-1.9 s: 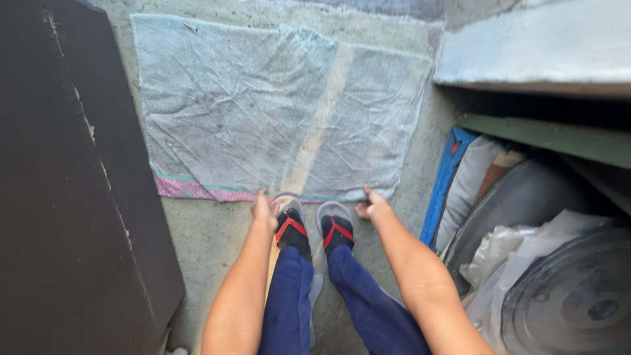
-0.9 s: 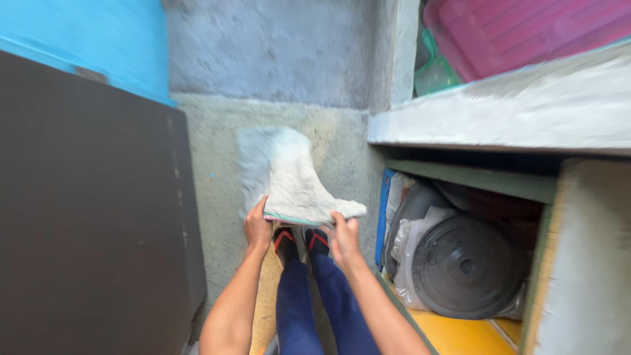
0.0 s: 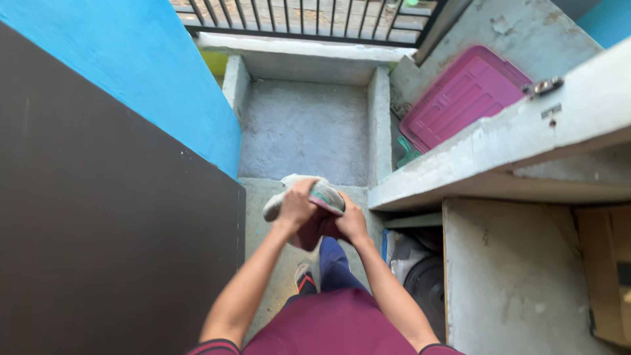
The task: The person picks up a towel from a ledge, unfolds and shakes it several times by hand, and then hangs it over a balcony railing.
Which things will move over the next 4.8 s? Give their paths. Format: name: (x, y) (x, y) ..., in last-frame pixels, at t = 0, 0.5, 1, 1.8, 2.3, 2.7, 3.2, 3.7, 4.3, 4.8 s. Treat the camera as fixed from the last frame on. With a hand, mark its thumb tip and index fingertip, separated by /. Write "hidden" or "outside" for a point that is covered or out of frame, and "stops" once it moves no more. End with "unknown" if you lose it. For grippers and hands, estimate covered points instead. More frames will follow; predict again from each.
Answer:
pale grey-green towel with pink border: (317, 205) (326, 140) (336, 105) (332, 70) (325, 64) (330, 50) (324, 74) (317, 65) (324, 49) (328, 48)
left hand: (311, 197)/(317, 178) (292, 143)/(304, 127) (316, 119)/(314, 102) (289, 50)/(300, 42) (270, 47)/(270, 42) (268, 26)/(275, 18) (275, 45)/(284, 37) (253, 56)/(258, 49) (255, 56)/(267, 44) (264, 29)/(264, 21)
right hand: (336, 210)/(337, 188) (352, 141)/(343, 123) (341, 80)/(336, 68) (384, 84)/(379, 72) (378, 72)/(377, 58) (382, 58)/(382, 47) (380, 105)/(378, 97) (385, 78)/(387, 66) (400, 48)/(400, 35) (394, 59)/(397, 47)

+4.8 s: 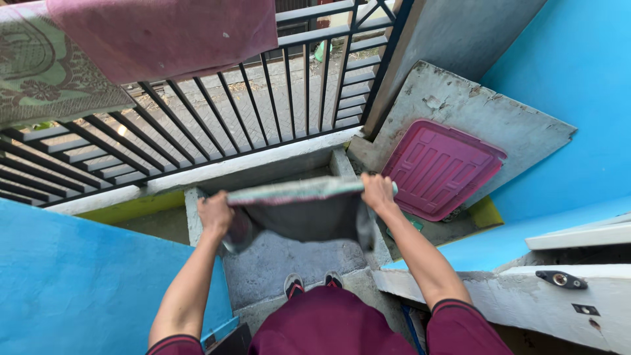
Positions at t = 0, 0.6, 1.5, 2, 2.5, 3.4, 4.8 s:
pale grey-green towel with pink border: (298, 205) (291, 216) (314, 183) (308, 205) (308, 210) (321, 198) (285, 223)
left hand: (227, 208)/(224, 201) (220, 206)/(226, 200) (243, 190)/(242, 180) (234, 208)/(238, 197) (238, 217)/(238, 203) (246, 221)/(245, 205) (222, 206)/(230, 191)
right hand: (365, 193)/(363, 181) (362, 216)/(358, 207) (390, 189)/(389, 175) (384, 204)/(382, 191) (380, 209)/(377, 199) (393, 179)/(396, 172) (350, 259)/(351, 237)

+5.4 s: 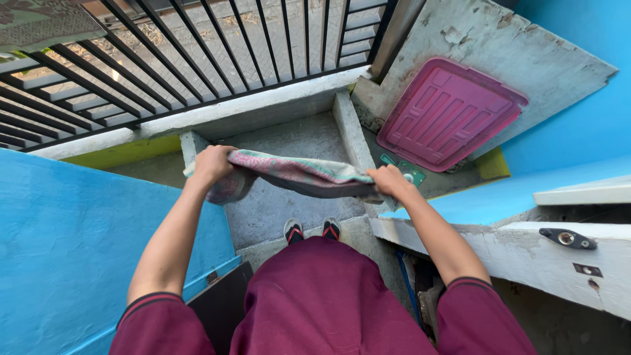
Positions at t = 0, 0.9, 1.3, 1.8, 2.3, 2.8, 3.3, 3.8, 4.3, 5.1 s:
pale grey-green towel with pink border: (298, 174) (308, 175) (336, 73) (309, 184) (293, 162) (309, 131) (314, 163) (307, 136) (311, 149) (306, 164)
left hand: (230, 163)/(239, 149) (246, 162)/(252, 149) (248, 104)/(246, 89) (249, 177)/(256, 166) (228, 165)/(231, 150) (240, 140)/(243, 126) (245, 166)/(253, 151) (236, 156)/(239, 136) (239, 163)/(245, 143) (242, 171)/(242, 159)
right hand: (377, 182)/(367, 173) (380, 173)/(374, 159) (420, 90)/(423, 75) (371, 183)/(371, 170) (364, 151)/(359, 141) (383, 133)/(379, 121) (384, 147)/(378, 136) (381, 132)/(379, 113) (391, 134)/(386, 118) (381, 159)/(377, 144)

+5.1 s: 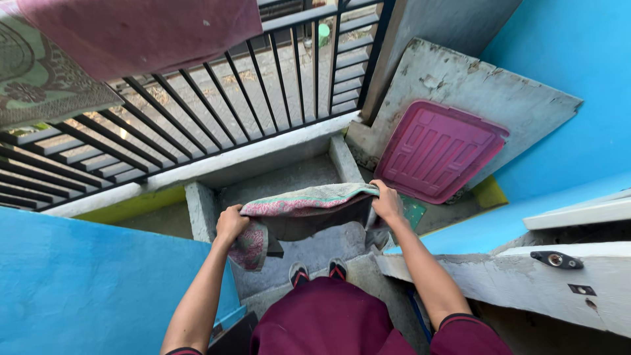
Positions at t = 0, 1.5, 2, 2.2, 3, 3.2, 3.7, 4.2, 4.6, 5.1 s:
pale grey-green towel with pink border: (306, 207) (311, 236) (312, 176) (308, 201) (302, 186) (297, 137) (309, 216) (296, 189) (300, 167) (306, 219)
left hand: (244, 218)/(244, 207) (260, 252)/(257, 242) (242, 197)/(244, 187) (238, 209)/(243, 199) (226, 194)/(225, 182) (204, 158)/(196, 144) (242, 212)/(243, 200) (223, 185)/(226, 171) (219, 184)/(224, 170) (232, 218)/(234, 209)
right hand: (376, 197)/(371, 183) (385, 223)/(373, 215) (380, 184)/(372, 172) (384, 194)/(376, 186) (383, 177)/(378, 163) (398, 132)/(395, 119) (380, 198)/(375, 192) (379, 173)/(373, 166) (379, 186)/(370, 171) (380, 211)/(372, 200)

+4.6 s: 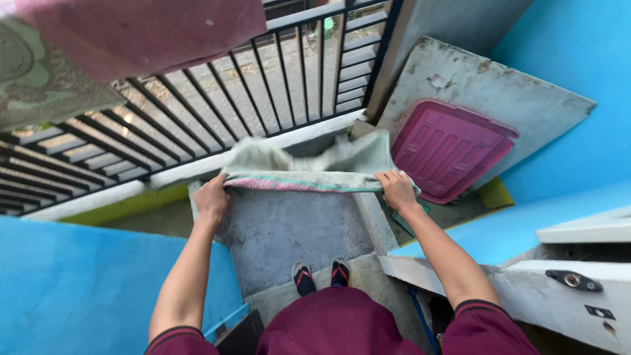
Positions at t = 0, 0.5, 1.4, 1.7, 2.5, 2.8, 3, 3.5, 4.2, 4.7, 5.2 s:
pale grey-green towel with pink border: (306, 173) (310, 224) (314, 169) (316, 185) (317, 206) (325, 210) (327, 211) (324, 213) (317, 194) (314, 200) (309, 206)
left hand: (224, 190)/(229, 176) (236, 223)/(239, 214) (272, 152)/(274, 132) (311, 184)/(316, 169) (302, 212)/(304, 199) (312, 208)/(315, 190) (314, 206)/(326, 189) (312, 211)/(323, 193) (303, 216)/(296, 194) (275, 203)/(286, 192) (284, 201)/(292, 192)
right hand: (385, 192)/(376, 177) (386, 216)/(378, 205) (376, 204)/(372, 184) (315, 199)/(328, 165) (339, 201)/(332, 187) (346, 214)/(341, 199) (344, 221)/(341, 206) (322, 218)/(332, 190) (324, 205)/(325, 183) (343, 205)/(343, 189) (342, 209)/(340, 199)

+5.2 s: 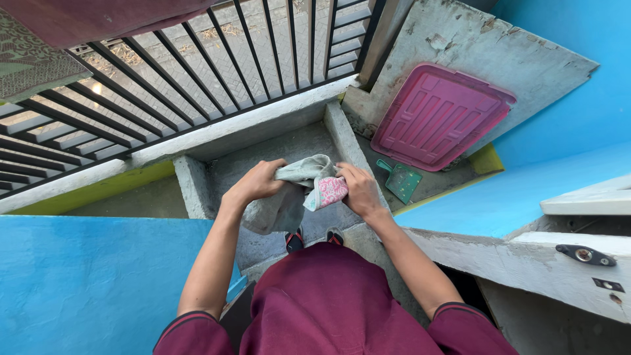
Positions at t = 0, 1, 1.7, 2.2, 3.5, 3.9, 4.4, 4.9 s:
pale grey-green towel with pink border: (308, 183) (313, 193) (315, 189) (316, 187) (313, 199) (314, 196) (310, 197) (302, 210)
left hand: (281, 179)/(288, 169) (303, 189)/(313, 173) (289, 194)/(289, 176) (274, 189)/(280, 180) (268, 190)/(275, 178) (270, 193)/(278, 183) (271, 200)/(267, 192) (268, 209)/(269, 195)
right hand: (341, 185)/(339, 175) (323, 205)/(324, 176) (334, 189)/(332, 172) (360, 203)/(349, 193) (350, 187)/(344, 179) (353, 208)/(349, 188) (357, 205)/(340, 194) (347, 191)/(340, 183)

